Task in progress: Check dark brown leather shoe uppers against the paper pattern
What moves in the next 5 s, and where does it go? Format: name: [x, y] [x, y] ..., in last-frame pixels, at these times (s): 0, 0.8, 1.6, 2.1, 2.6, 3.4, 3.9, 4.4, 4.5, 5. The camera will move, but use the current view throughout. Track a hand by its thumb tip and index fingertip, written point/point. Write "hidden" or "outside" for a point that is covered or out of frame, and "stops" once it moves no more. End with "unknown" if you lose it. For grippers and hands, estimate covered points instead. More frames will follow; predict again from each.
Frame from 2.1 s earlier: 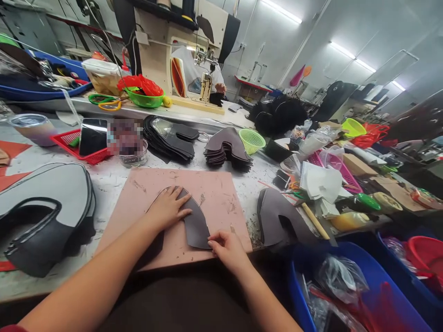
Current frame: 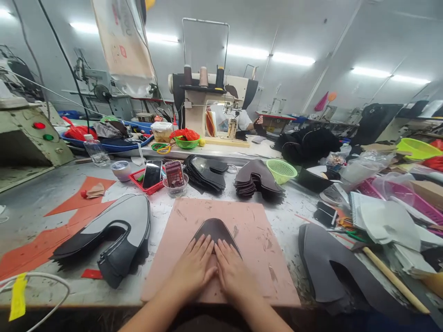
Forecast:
dark brown leather shoe upper: [213, 232] [220, 239] [258, 169] stops
grey and black shoe pattern piece: [129, 211] [129, 211] [124, 213] [120, 215] [170, 214] [210, 229] [231, 264] hidden hidden hidden
dark brown leather shoe upper: [325, 251] [325, 251] [325, 251] [325, 251] [328, 247] [330, 244] [219, 229] [208, 229] stops
left hand: [215, 264]/[214, 241] [216, 283]/[215, 242] unknown
right hand: [219, 261]/[212, 241] [234, 242]/[231, 233] [267, 174]/[267, 171] unknown

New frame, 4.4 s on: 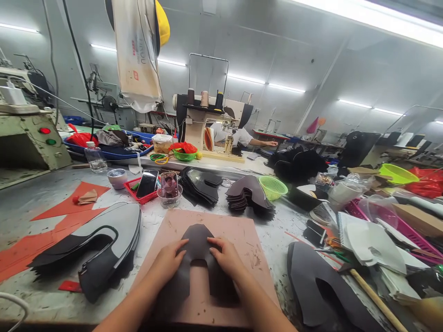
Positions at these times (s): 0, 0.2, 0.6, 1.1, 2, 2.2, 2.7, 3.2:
dark brown leather shoe upper: [198, 244] [198, 247] [198, 246] [199, 246] [217, 253] [219, 253] [216, 249] [197, 244]
left hand: [183, 252]/[189, 240] [183, 251]/[189, 242] [184, 251]/[189, 242] [184, 251]/[189, 244] [214, 249]/[218, 237] [217, 252]/[219, 237] [218, 254]/[214, 234] [193, 264]/[195, 247]
right hand: [212, 251]/[205, 240] [210, 251]/[204, 240] [212, 251]/[206, 240] [212, 251]/[207, 241] [236, 287]/[233, 286] [237, 288]/[233, 289] [224, 250]/[218, 242] [197, 257]/[198, 238]

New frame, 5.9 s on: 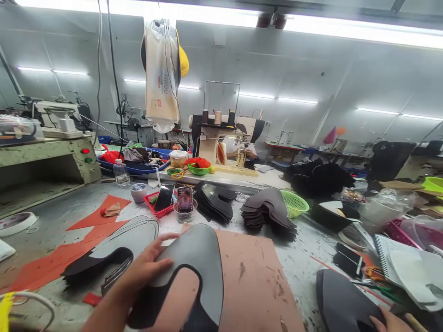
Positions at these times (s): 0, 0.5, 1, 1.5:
grey and black shoe pattern piece: [197, 251] [219, 267] [221, 268] [212, 264]
dark brown leather shoe upper: hidden [343, 298] [347, 299] [257, 287]
left hand: [176, 258]/[178, 237] [218, 298]/[215, 271] [221, 300]/[218, 271] [239, 308]/[231, 253]

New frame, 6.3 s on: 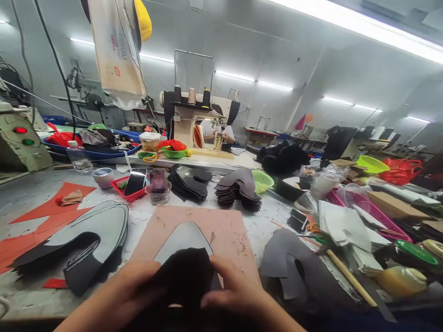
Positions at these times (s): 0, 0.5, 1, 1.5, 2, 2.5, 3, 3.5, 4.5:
dark brown leather shoe upper: [187, 273] [187, 251] [186, 242] [186, 242] [186, 242] [203, 247] [205, 250] [202, 249] [193, 247]
left hand: [169, 279]/[174, 277] [172, 257]/[176, 243] [171, 245]/[177, 238] [171, 244]/[176, 238] [176, 242]/[179, 240] [200, 243]/[204, 233] [206, 258]/[206, 233] [202, 280]/[205, 234] [184, 248]/[184, 240]
right hand: [204, 297]/[197, 262] [202, 254]/[195, 242] [199, 244]/[193, 237] [199, 245]/[194, 236] [199, 243]/[194, 237] [217, 279]/[215, 278] [221, 285]/[215, 282] [213, 250]/[204, 238] [217, 264]/[212, 264]

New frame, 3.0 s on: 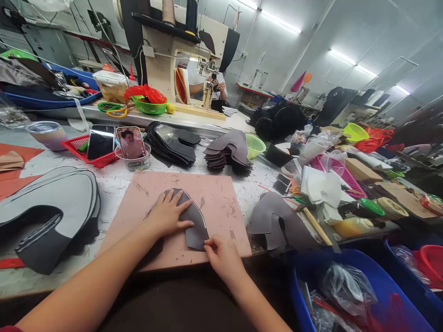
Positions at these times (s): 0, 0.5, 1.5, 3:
dark brown leather shoe upper: [191, 218] [185, 217] [174, 218] [177, 203]
left hand: [192, 224]/[192, 200] [189, 245]/[190, 202] [166, 218]/[166, 210] [187, 240]/[194, 214]
right hand: [209, 247]/[202, 245] [200, 218]/[190, 207] [204, 230]/[198, 230] [181, 227]/[184, 207]

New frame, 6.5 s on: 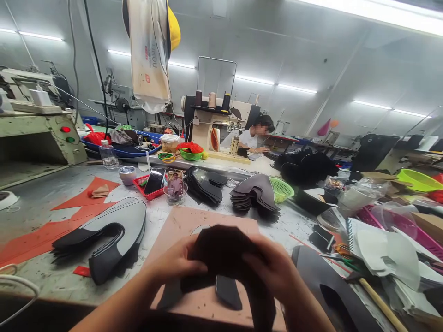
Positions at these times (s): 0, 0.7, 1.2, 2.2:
dark brown leather shoe upper: [223, 249] [206, 240] stops
left hand: [209, 267]/[217, 237] [191, 246]/[197, 239] stops
right hand: [241, 254]/[231, 241] [217, 245]/[211, 238] stops

